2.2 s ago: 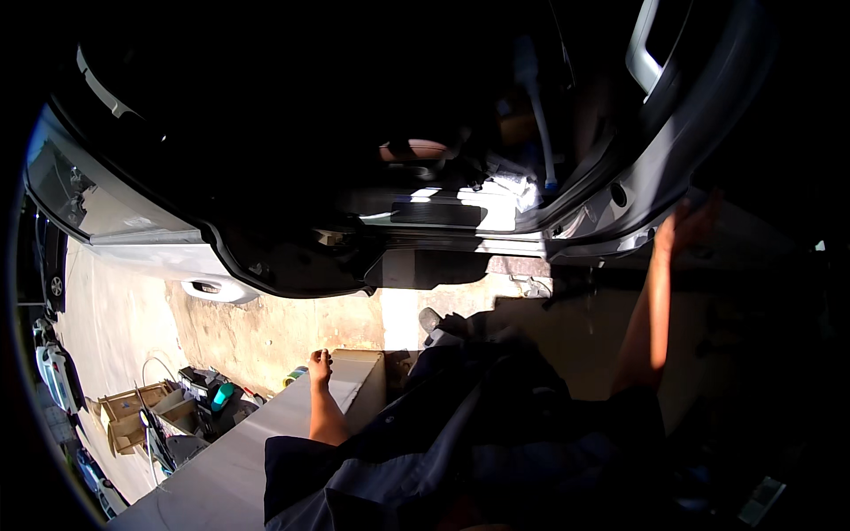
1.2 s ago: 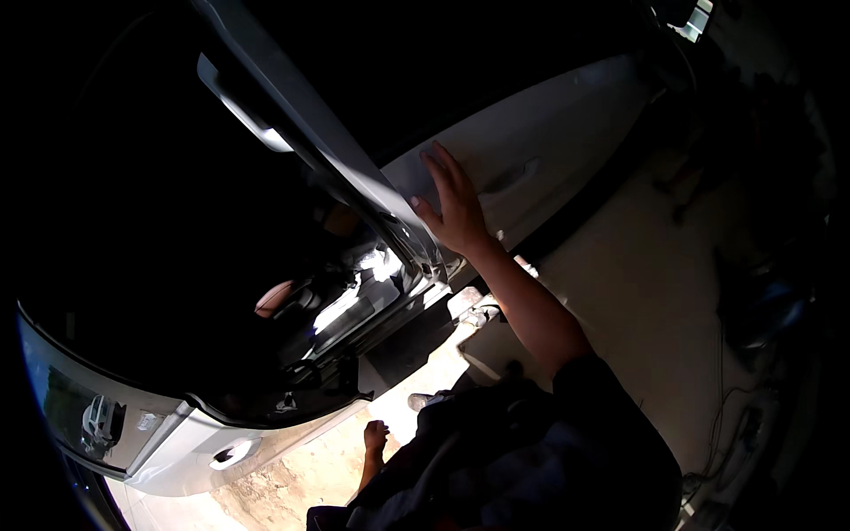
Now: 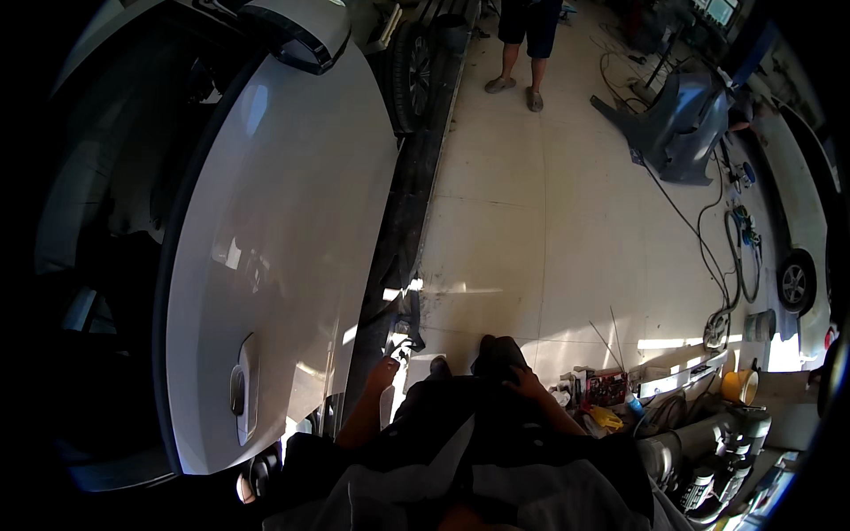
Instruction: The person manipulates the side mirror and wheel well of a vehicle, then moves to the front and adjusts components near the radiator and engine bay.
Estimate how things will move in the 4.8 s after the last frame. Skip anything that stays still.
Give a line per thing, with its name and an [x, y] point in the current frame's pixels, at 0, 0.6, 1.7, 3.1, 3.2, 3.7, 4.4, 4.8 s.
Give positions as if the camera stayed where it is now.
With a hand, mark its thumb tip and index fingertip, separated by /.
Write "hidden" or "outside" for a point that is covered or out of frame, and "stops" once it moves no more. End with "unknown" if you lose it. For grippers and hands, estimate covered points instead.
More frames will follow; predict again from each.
left hand: [396, 364]/[396, 365] [444, 261]/[439, 263] [454, 45]/[450, 46] outside/[400, 0] outside outside stops
right hand: [504, 383]/[510, 365] [533, 290]/[533, 289] [546, 95]/[548, 101] [483, 31]/[484, 34] [475, 28]/[477, 32] [464, 24]/[466, 28] [392, 8]/[388, 12] [383, 11]/[379, 16]

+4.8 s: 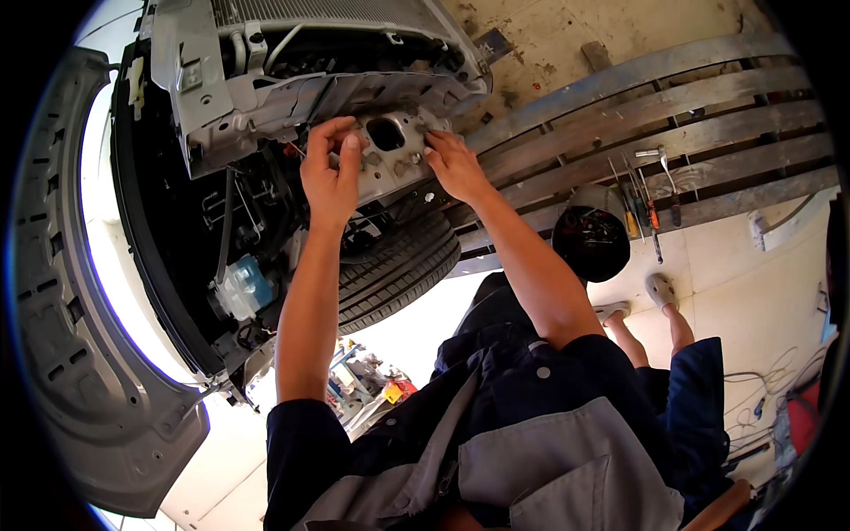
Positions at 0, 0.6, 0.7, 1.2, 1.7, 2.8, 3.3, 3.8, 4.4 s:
left hand: [355, 136]/[350, 123] [352, 140]/[350, 129] [352, 139]/[351, 129] [352, 139]/[351, 129] [347, 141]/[345, 130] [338, 157]/[339, 147] [342, 151]/[338, 141] [359, 132]/[358, 120] [481, 322]/[479, 313]
right hand: [429, 150]/[429, 133] [399, 129]/[401, 110] [404, 126]/[405, 110] [406, 125]/[407, 109] [515, 246]/[519, 247] [548, 312]/[563, 298] [555, 307]/[569, 300] [566, 317]/[570, 307] [576, 325]/[576, 316]

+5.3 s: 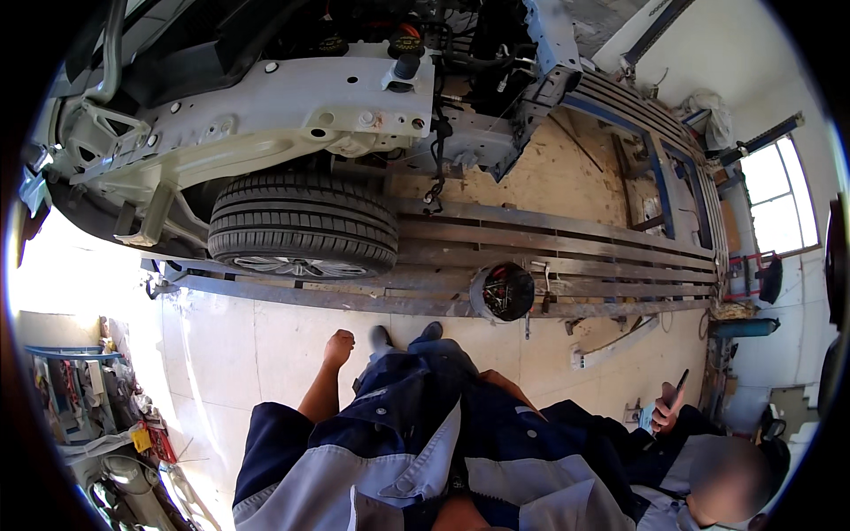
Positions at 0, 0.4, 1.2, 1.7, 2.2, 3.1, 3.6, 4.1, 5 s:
left hand: [350, 340]/[353, 342] [347, 346]/[349, 347] [347, 343]/[350, 346] [352, 342]/[353, 344] [365, 348]/[364, 351] [370, 333]/[371, 333] [391, 197]/[382, 187] [355, 167]/[348, 169] [412, 173]/[411, 166]
right hand: [474, 381]/[474, 383] [480, 365]/[486, 356] [478, 364]/[479, 362] [481, 367]/[480, 364] [490, 359]/[490, 357] [491, 362]/[489, 359] [493, 353]/[491, 352] [493, 385]/[491, 385] [484, 316]/[486, 313]

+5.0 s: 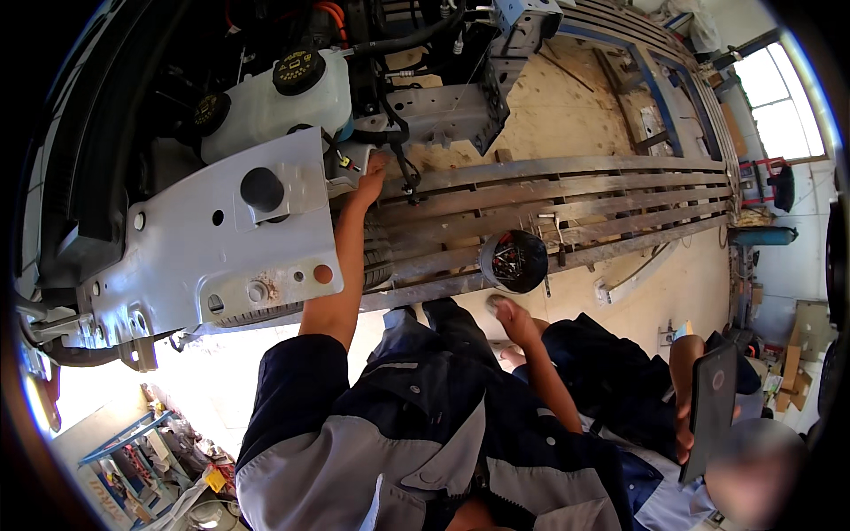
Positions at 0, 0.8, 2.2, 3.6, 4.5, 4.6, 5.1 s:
thin metal wire: hidden [440, 115] [458, 106] [419, 139] [472, 200] [467, 195] [461, 161]
black wiring harness: [401, 157] [394, 179] hidden [413, 168] stops
left hand: [374, 170]/[371, 160] [414, 171]/[417, 183] [361, 302]/[364, 298] [352, 342]/[353, 337] [386, 299]/[383, 295] [397, 292]/[392, 286] [449, 281]/[454, 260]
right hand: [495, 308]/[497, 301] [434, 206]/[430, 198] [465, 117]/[461, 130] [407, 160]/[408, 158] [489, 245]/[487, 255] [484, 254]/[486, 262] [452, 277]/[451, 269]

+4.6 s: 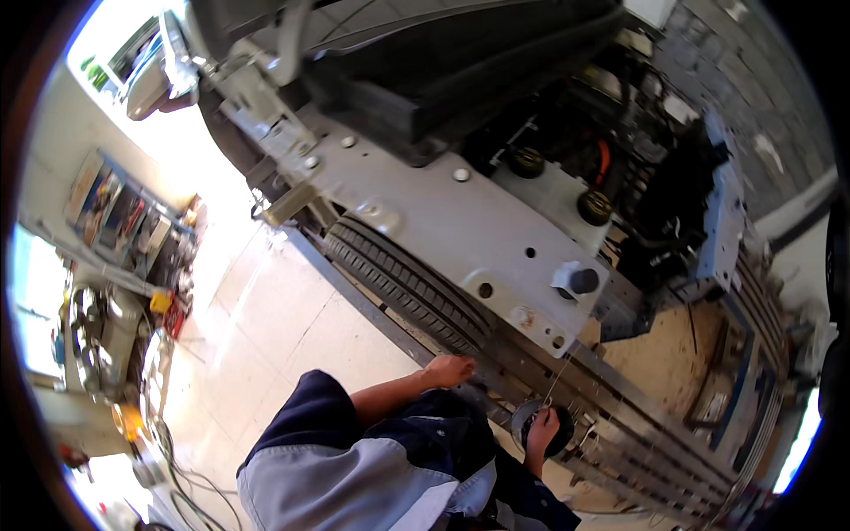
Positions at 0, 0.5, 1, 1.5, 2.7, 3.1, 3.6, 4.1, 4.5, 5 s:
thin metal wire: [568, 361] [578, 347] [579, 349] [582, 360] [587, 366] [591, 369] [627, 356] [638, 348] [639, 310] [640, 301]
left hand: [473, 374]/[472, 367] [514, 401]/[531, 392] [514, 400]/[519, 391] [511, 414]/[519, 406] [524, 418]/[528, 413] [524, 423]/[530, 420] [518, 420]/[524, 418] [520, 398]/[534, 386] [464, 332]/[469, 326] [461, 363]/[465, 358]
right hand: [545, 407]/[540, 412] [519, 400]/[522, 395] [516, 404]/[521, 405] [502, 416]/[506, 414] [504, 421]/[504, 423] [502, 426]/[507, 424] [535, 415]/[527, 410] [560, 388]/[558, 386] [638, 306]/[642, 301] [610, 310]/[620, 307]

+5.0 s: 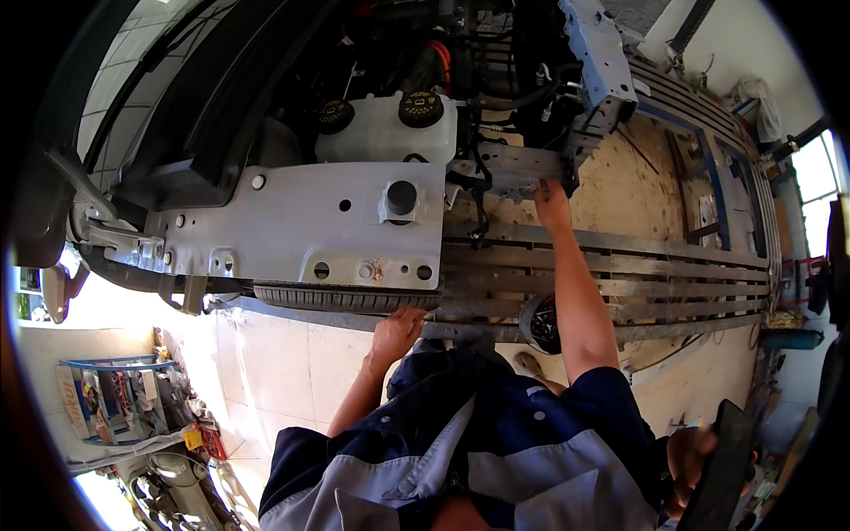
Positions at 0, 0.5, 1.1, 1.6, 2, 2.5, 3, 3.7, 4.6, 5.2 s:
thin metal wire: [552, 166] [545, 209] [552, 147] [552, 147] [552, 147] [552, 147] [552, 147] [552, 147] [552, 147] hidden
left hand: [421, 321]/[421, 314] [418, 326]/[419, 318] [409, 362]/[408, 353] [394, 383]/[395, 376] [337, 379]/[339, 379] [357, 380]/[358, 379] [411, 420]/[413, 412] [453, 347]/[456, 333] [419, 388]/[408, 360] [695, 151]/[694, 132]
right hand: [535, 189]/[543, 180] [534, 265]/[535, 263] [508, 359]/[509, 359] [495, 412]/[495, 413] [423, 451]/[435, 459] [420, 487]/[417, 484] [451, 488]/[446, 489] [503, 463]/[501, 466] [535, 379]/[543, 386] [583, 381]/[577, 384]

